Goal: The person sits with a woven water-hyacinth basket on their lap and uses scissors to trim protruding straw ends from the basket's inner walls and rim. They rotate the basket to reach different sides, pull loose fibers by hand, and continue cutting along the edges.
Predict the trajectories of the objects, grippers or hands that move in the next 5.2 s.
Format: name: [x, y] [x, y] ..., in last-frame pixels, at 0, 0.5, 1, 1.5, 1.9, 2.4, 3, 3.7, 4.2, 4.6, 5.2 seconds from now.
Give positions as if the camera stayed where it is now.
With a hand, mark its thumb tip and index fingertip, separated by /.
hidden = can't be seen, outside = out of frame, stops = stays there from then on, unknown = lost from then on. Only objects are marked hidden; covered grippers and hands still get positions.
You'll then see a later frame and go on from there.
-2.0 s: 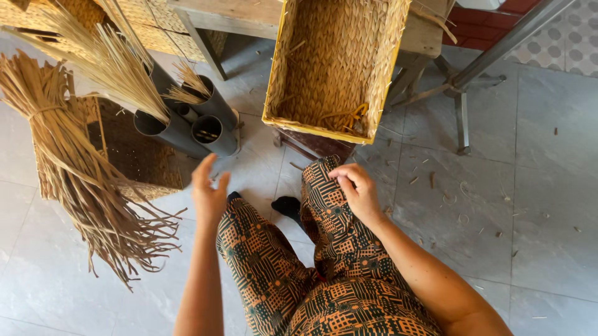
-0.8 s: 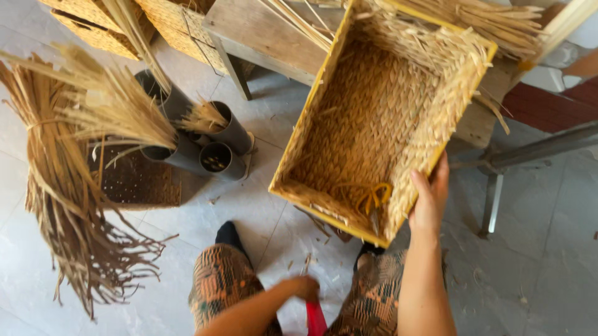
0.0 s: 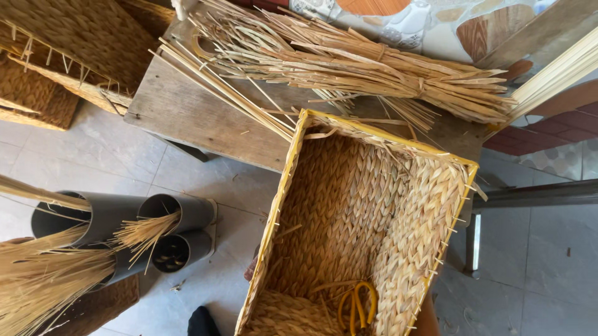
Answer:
woven rectangular basket with yellow rim: [355, 233] [362, 271] [351, 271] [317, 297] outside [329, 311] [331, 309] [311, 304] outside outside [322, 295]
yellow-handled scissors: [359, 313] [359, 313] [359, 313] [359, 313] [359, 313] [359, 313] [261, 316] outside [459, 288] [448, 312] outside
left hand: [325, 317]/[326, 316] [310, 315]/[319, 312] [296, 284]/[302, 280] [189, 319]/[194, 288] [216, 305]/[192, 271] [205, 267]/[188, 241] [192, 303]/[170, 265] [167, 310]/[137, 269] [173, 309]/[150, 271] [177, 325]/[180, 313] [231, 203]/[225, 205]
right hand: [444, 250]/[433, 221] [484, 230]/[456, 183] [410, 224]/[420, 190] [389, 266]/[407, 229] [405, 317]/[428, 281] outside [263, 304]/[262, 294] outside [443, 304]/[464, 308] [422, 334]/outside outside

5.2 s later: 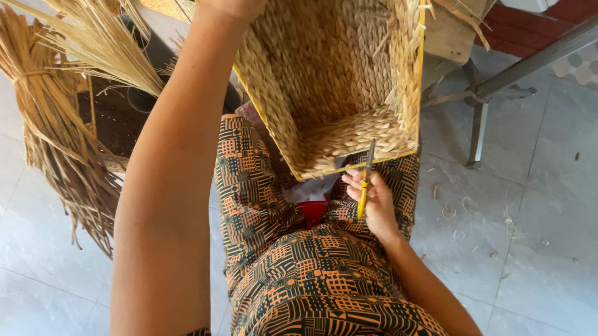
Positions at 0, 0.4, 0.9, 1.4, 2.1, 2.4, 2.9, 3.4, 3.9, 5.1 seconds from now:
woven rectangular basket with yellow rim: [336, 75] [321, 53] [323, 69] [322, 76] [321, 85] [320, 83] [315, 87] [315, 90] [321, 83] [321, 83]
yellow-handled scissors: [365, 182] [365, 193] [372, 174] [368, 169] [399, 191] [394, 192] [385, 198] [376, 185] [370, 182] [340, 164]
left hand: [263, 9]/[259, 10] [279, 4]/[277, 4] [294, 32]/[296, 28] unknown
right hand: [353, 191]/[357, 179] [355, 200]/[355, 188] [364, 181]/[379, 172] [363, 176]/[381, 173] [397, 199]/[414, 198] [392, 203]/[415, 195] [384, 212]/[395, 184] [375, 197]/[384, 170] [369, 190]/[374, 168] [337, 169]/[344, 148]

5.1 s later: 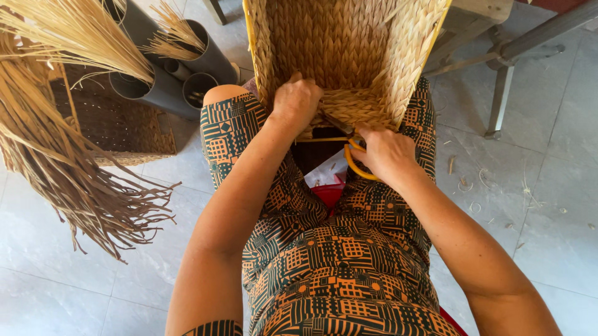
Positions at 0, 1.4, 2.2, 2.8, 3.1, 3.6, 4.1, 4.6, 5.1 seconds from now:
yellow-handled scissors: [353, 145] [336, 148] [369, 164] [386, 154] [380, 146] [375, 144] [371, 142] [364, 139] [365, 138]
left hand: [308, 94]/[309, 96] [307, 91]/[306, 88] [307, 105]/[306, 99] [375, 107]/[370, 98] [365, 104]/[367, 101] [369, 102]/[369, 98] [369, 102]/[367, 97] [368, 103]/[365, 99] [361, 100]/[365, 97]
right hand: [351, 153]/[358, 128] [336, 156]/[343, 137] [373, 187]/[374, 145] [381, 178]/[394, 139] [373, 170]/[388, 132] [368, 167]/[384, 130] [362, 159]/[382, 127] [362, 152]/[375, 127] [362, 152]/[375, 126]

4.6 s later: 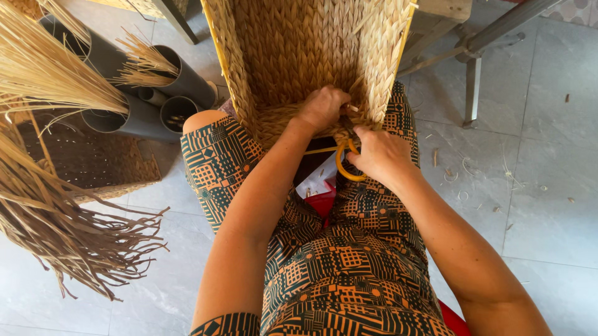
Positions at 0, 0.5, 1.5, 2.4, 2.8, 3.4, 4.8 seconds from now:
yellow-handled scissors: [349, 145] [349, 144] [349, 146] [370, 164] [369, 164] [369, 160] [355, 139]
left hand: [348, 109]/[345, 104] [340, 106]/[344, 102] [327, 95]/[335, 93] [275, 76]/[274, 72] [274, 94]/[274, 97] [290, 93]/[286, 88] [340, 94]/[341, 94]
right hand: [348, 158]/[357, 132] [348, 158]/[357, 131] [349, 156]/[352, 131] [371, 182]/[375, 146] [369, 180]/[373, 146] [369, 175]/[373, 142] [349, 148]/[364, 120]

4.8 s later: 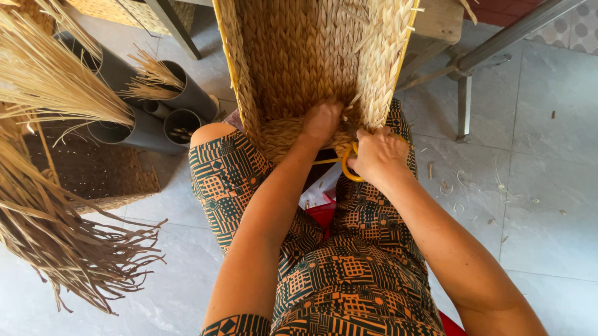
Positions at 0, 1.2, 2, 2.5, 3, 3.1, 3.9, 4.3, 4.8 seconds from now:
woven rectangular basket with yellow rim: [310, 73] [310, 73] [378, 42] [345, 57] [325, 66] [327, 67] [321, 86] [318, 95] [306, 97]
yellow-handled scissors: [353, 154] [360, 158] [358, 175] [406, 159] [409, 162] [410, 164] [393, 186] [403, 170] [399, 178]
left hand: [338, 111]/[339, 110] [252, 67]/[245, 61] [251, 46]/[254, 1] unknown
right hand: [348, 162]/[362, 136] [360, 165]/[361, 136] [362, 183]/[356, 154] [409, 168]/[411, 143] [410, 167]/[410, 145] [408, 166]/[409, 144] [394, 191]/[393, 169] [399, 188]/[409, 155] [398, 192]/[406, 159]

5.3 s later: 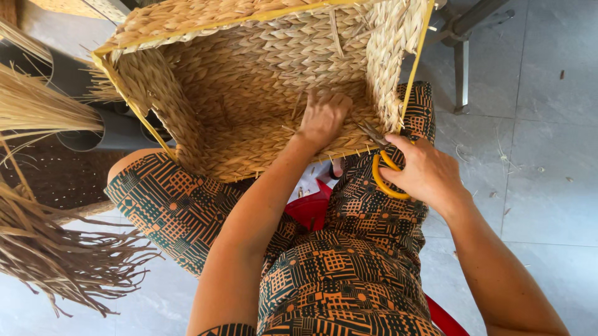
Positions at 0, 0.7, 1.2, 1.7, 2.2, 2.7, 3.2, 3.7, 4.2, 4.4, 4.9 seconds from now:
yellow-handled scissors: [382, 157] [379, 155] [386, 154] [385, 143] [384, 146] [380, 146] [361, 155] [354, 153] [340, 149] [340, 152] [350, 167]
left hand: [342, 113]/[347, 105] [328, 94]/[331, 88] [337, 112]/[338, 109] [344, 118]/[341, 112] [346, 125]/[337, 118] [346, 121]/[338, 117] [304, 133]/[298, 122] [310, 120]/[307, 113] [314, 125]/[308, 119] [308, 109]/[304, 107] [294, 150]/[294, 143]
right hand: [381, 172]/[388, 137] [380, 165]/[382, 139] [388, 166]/[389, 133] [386, 153]/[384, 130] [386, 156]/[380, 137] [381, 154]/[377, 133] [361, 167]/[357, 134] [356, 165]/[351, 134] [346, 160]/[342, 132] [344, 160]/[340, 137] [350, 189]/[343, 152]

